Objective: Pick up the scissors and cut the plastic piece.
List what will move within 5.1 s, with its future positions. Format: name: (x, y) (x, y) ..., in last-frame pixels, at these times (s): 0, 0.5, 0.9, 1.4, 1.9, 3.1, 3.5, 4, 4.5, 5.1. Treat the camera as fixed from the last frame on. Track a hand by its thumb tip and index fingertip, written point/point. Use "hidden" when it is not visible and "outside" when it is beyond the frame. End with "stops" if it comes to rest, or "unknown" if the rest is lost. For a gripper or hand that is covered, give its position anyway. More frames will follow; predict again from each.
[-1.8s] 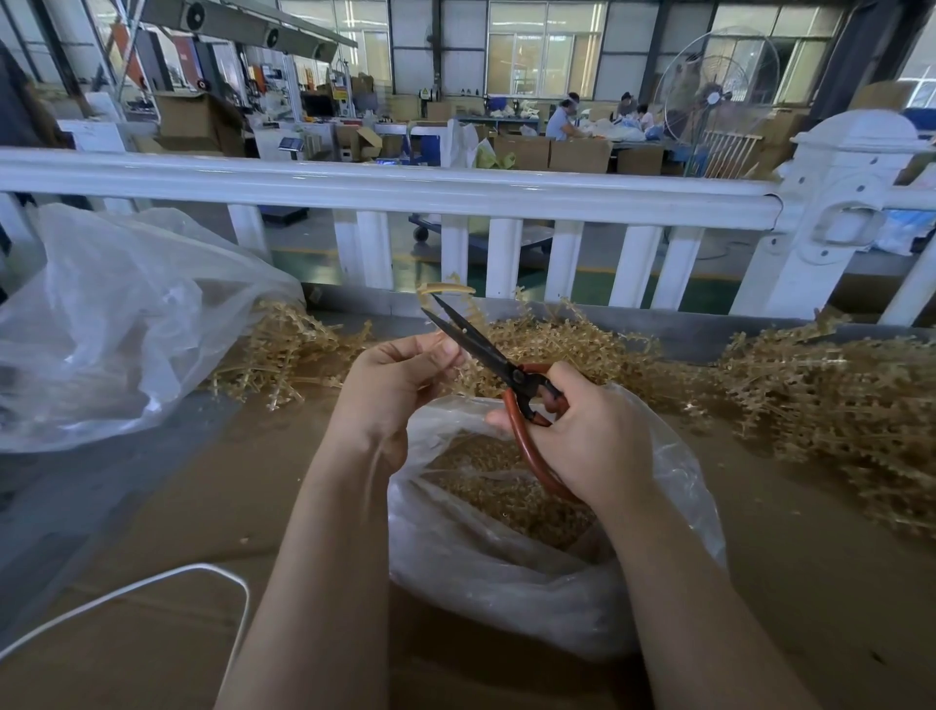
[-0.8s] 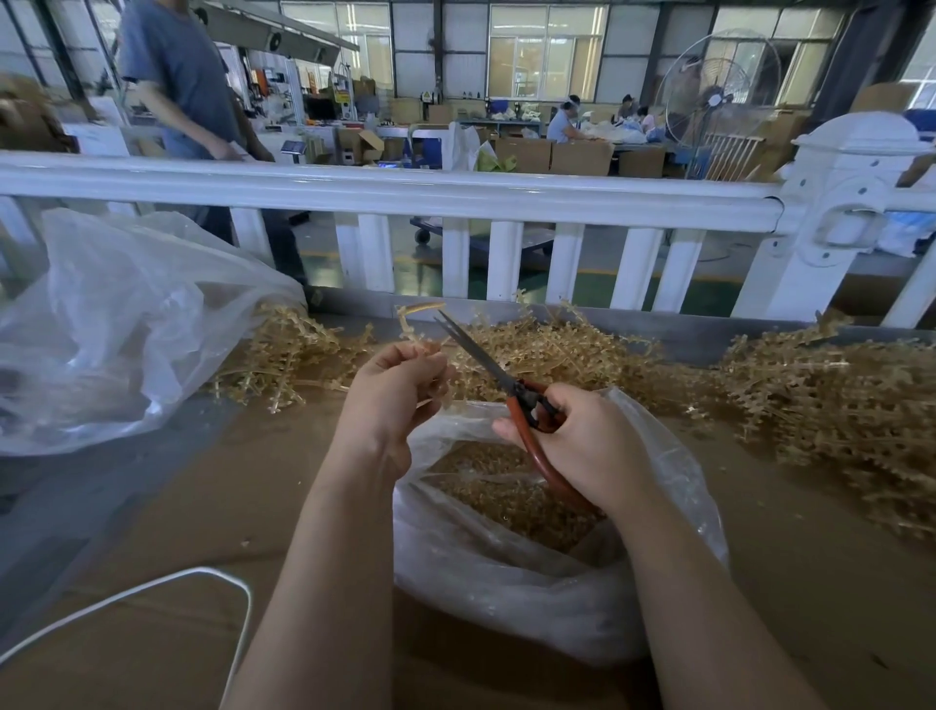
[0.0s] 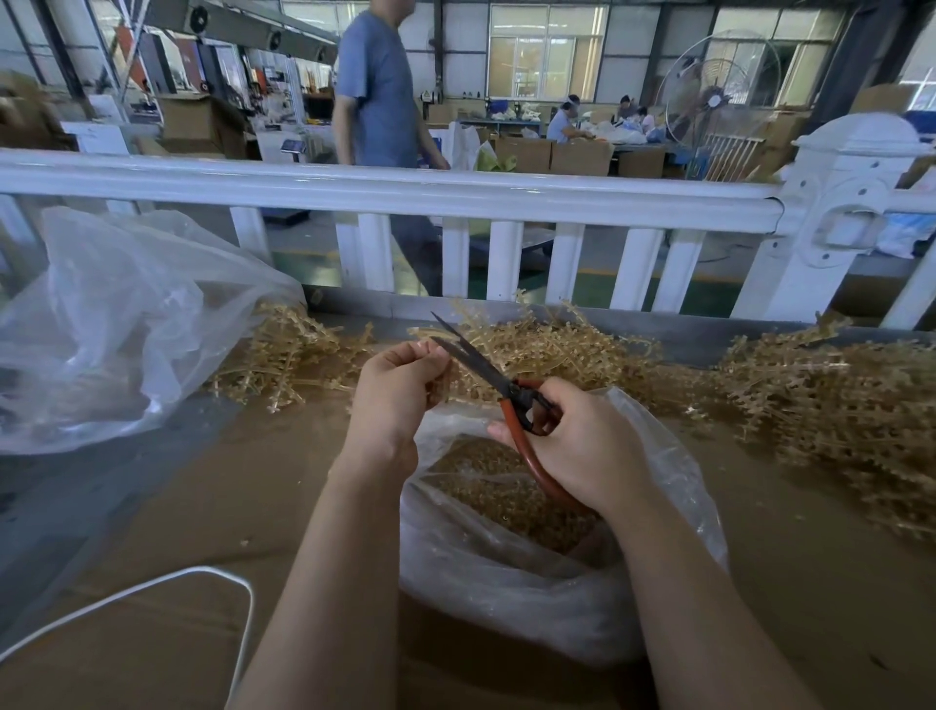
golden plastic sprig: (446, 363) (450, 366) (450, 362) (451, 364) (456, 364) (453, 368) (457, 367) (464, 374) stops
right hand: (484, 425)/(519, 418) (491, 424)/(535, 411) (487, 420)/(539, 410) (488, 419)/(535, 407) (493, 415)/(542, 410) (491, 418)/(543, 414) (493, 416)/(540, 410) (490, 415)/(548, 408) (492, 417)/(545, 412) (489, 424)/(537, 414)

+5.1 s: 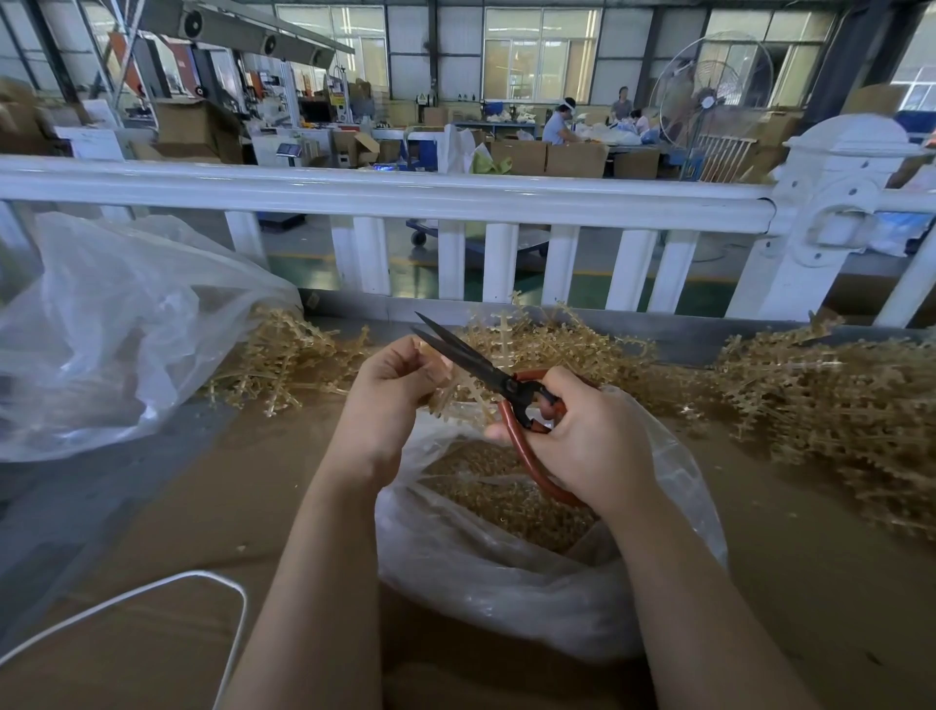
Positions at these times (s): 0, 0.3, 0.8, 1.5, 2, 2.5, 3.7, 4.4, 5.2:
red-handled scissors: (513, 389) (539, 366) (535, 359) (600, 336) (573, 336) (525, 377) (513, 385) stops
golden plastic sprig: (465, 375) (464, 363) (489, 381) (525, 358) (500, 350) (467, 345) (463, 343) (462, 339) (460, 362)
left hand: (440, 367)/(449, 373) (429, 355)/(441, 359) (473, 365)/(480, 366) (530, 382)/(534, 431) (477, 342)/(483, 351) (456, 345)/(465, 345) (452, 352)/(461, 358) (450, 364)/(452, 364) (443, 356)/(457, 356)
right hand: (485, 424)/(533, 414) (501, 390)/(526, 398) (498, 390)/(504, 394) (552, 364)/(557, 377) (531, 358)/(539, 373) (488, 413)/(515, 394) (480, 433)/(527, 418) (478, 427)/(517, 402) (479, 429)/(529, 412)

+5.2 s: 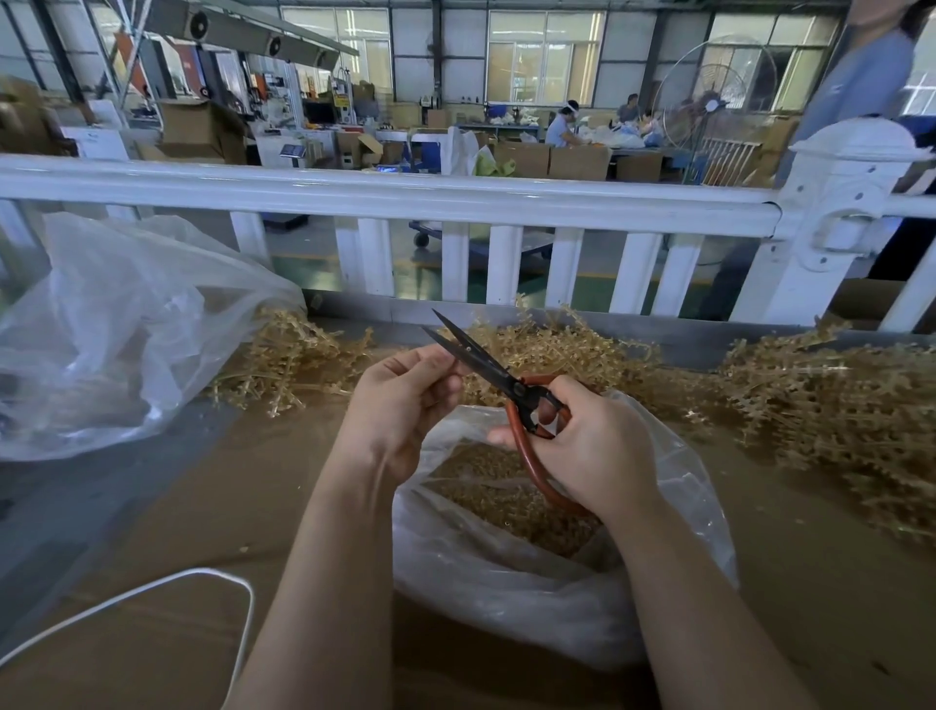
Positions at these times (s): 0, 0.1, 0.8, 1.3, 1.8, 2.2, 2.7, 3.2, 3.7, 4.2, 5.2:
red-handled scissors: (519, 392) (518, 393) (524, 388) (520, 388) (526, 382) (542, 365) (543, 365) (533, 373) (523, 388) stops
golden plastic sprig: (468, 363) (470, 360) (473, 338) (478, 336) (484, 347) (513, 380) (517, 382) (498, 385) (487, 356) (484, 352) (485, 347)
left hand: (451, 357)/(466, 357) (453, 355)/(466, 357) (461, 353)/(467, 354) (460, 349)/(465, 356) (470, 362)/(477, 356) (516, 386)/(522, 381) (523, 380)/(517, 392) (499, 382)/(497, 393) (468, 363)/(476, 366) (469, 362)/(484, 363) (469, 357)/(476, 367)
right hand: (488, 430)/(538, 413) (487, 431)/(531, 416) (492, 427)/(541, 412) (488, 428)/(527, 408) (493, 409)/(520, 419) (512, 393)/(515, 399) (521, 400)/(518, 400) (499, 399)/(515, 404) (486, 424)/(526, 401) (490, 425)/(541, 412) (494, 421)/(543, 410)

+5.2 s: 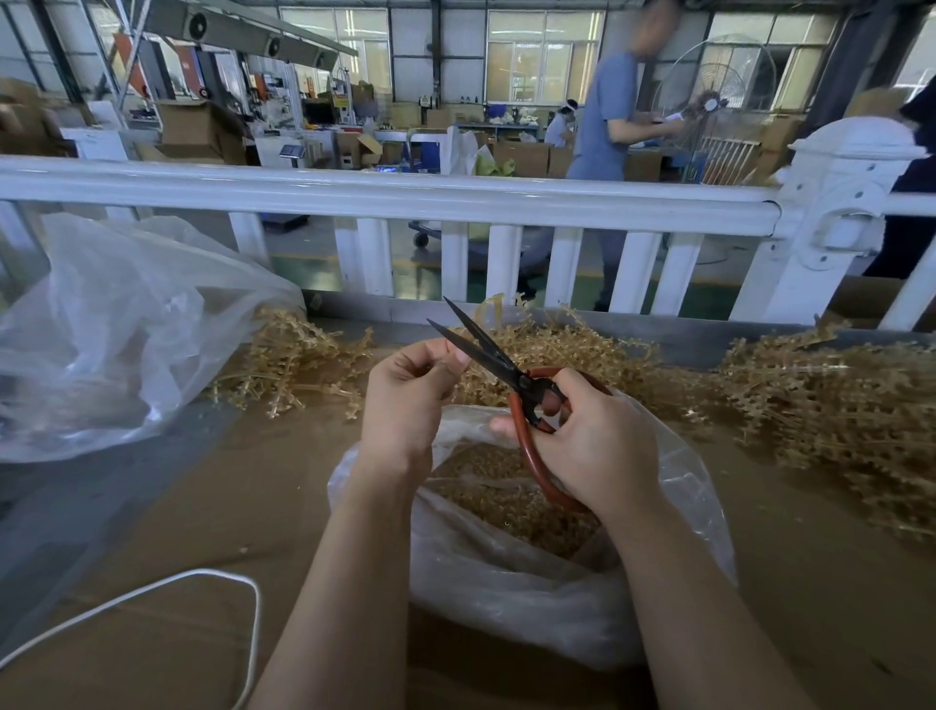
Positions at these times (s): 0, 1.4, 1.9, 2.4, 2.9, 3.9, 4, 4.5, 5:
red-handled scissors: (524, 385) (521, 383) (524, 384) (538, 361) (533, 367) (517, 386) stops
golden plastic sprig: (483, 345) (481, 338) (482, 336) (503, 378) (503, 383) (473, 353) stops
left hand: (467, 356)/(473, 366) (459, 353)/(468, 351) (459, 351)/(464, 352) (502, 381)/(500, 382) (495, 374)/(495, 374) (445, 356)/(441, 334) (445, 355)/(439, 333) (452, 352)/(435, 338) (454, 348)/(435, 332)
right hand: (492, 421)/(541, 409) (488, 414)/(540, 406) (491, 415)/(541, 412) (505, 391)/(509, 394) (507, 409)/(509, 406) (482, 427)/(526, 406) (481, 425)/(527, 405) (479, 422)/(530, 405) (480, 420)/(523, 401)

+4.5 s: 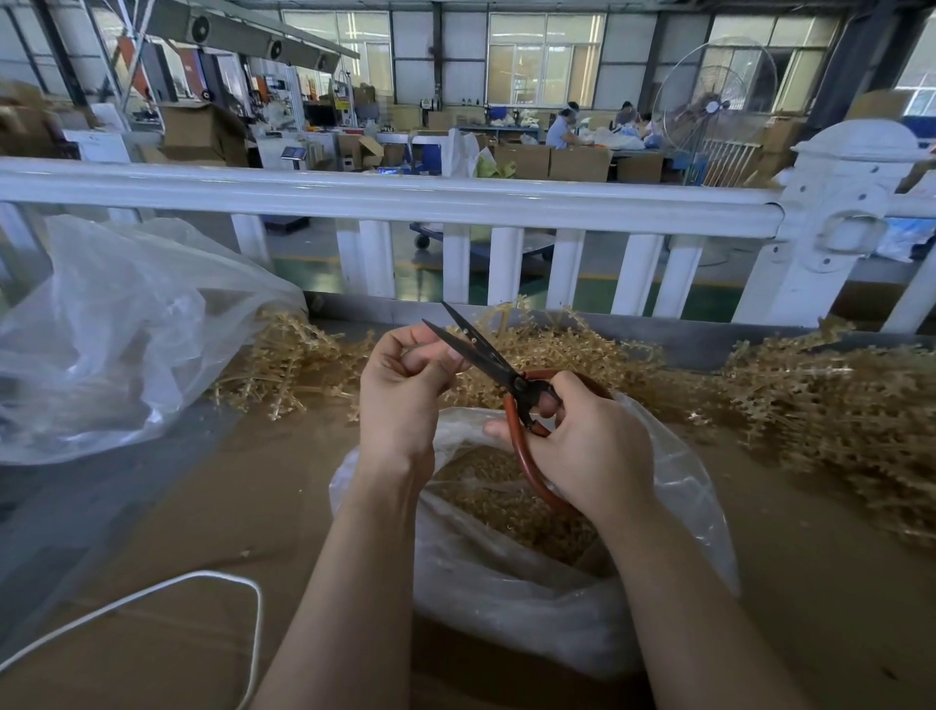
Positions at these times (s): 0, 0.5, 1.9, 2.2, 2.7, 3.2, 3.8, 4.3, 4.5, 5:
golden plastic sprig: (480, 351) (481, 349) (482, 367) (478, 379) (470, 364) (473, 361) (493, 372) stops
left hand: (456, 354)/(439, 340) (458, 350)/(440, 334) (451, 340)/(459, 336) (458, 351)/(468, 359) (457, 350)/(464, 345) (458, 346)/(466, 344) (481, 356)/(480, 346) stops

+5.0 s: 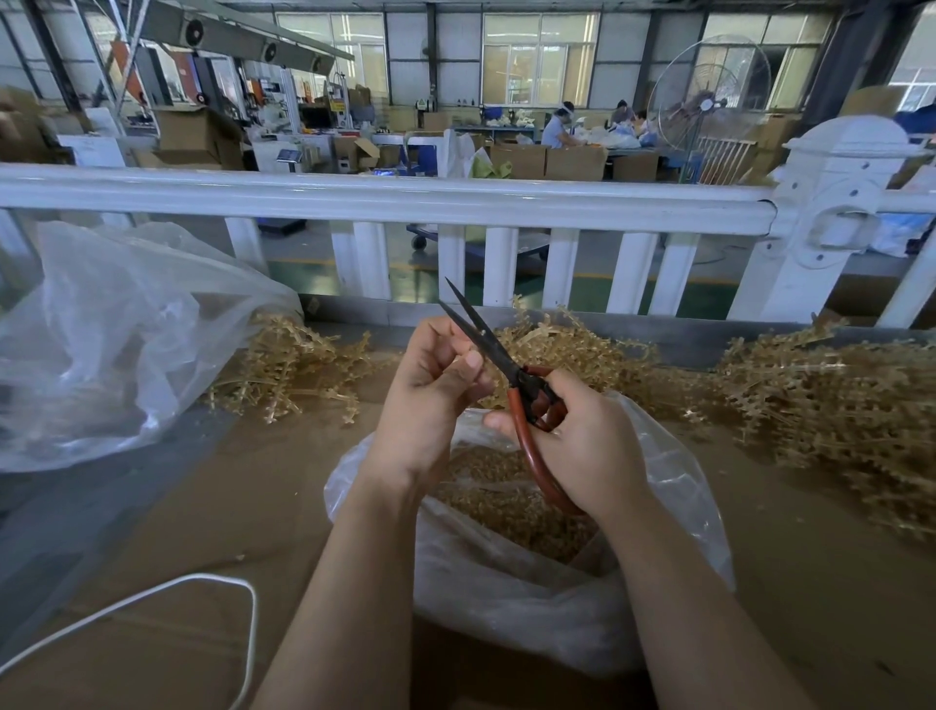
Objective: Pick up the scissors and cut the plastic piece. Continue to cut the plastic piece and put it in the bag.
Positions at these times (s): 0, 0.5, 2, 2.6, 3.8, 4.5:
red-handled scissors: (521, 381) (520, 381) (592, 339) (582, 341) (568, 345) (570, 338)
golden plastic sprig: (493, 376) (492, 377) (508, 372) (526, 369) (502, 354) (523, 364)
left hand: (474, 358)/(474, 347) (476, 360)/(475, 349) (466, 389)/(479, 375) (502, 368)/(520, 355) (472, 338)/(471, 355) (520, 368)/(514, 385)
right hand: (487, 417)/(525, 405) (486, 414)/(524, 397) (528, 380)/(555, 377) (530, 378)/(550, 374) (521, 372)/(527, 389) (508, 392)/(536, 381)

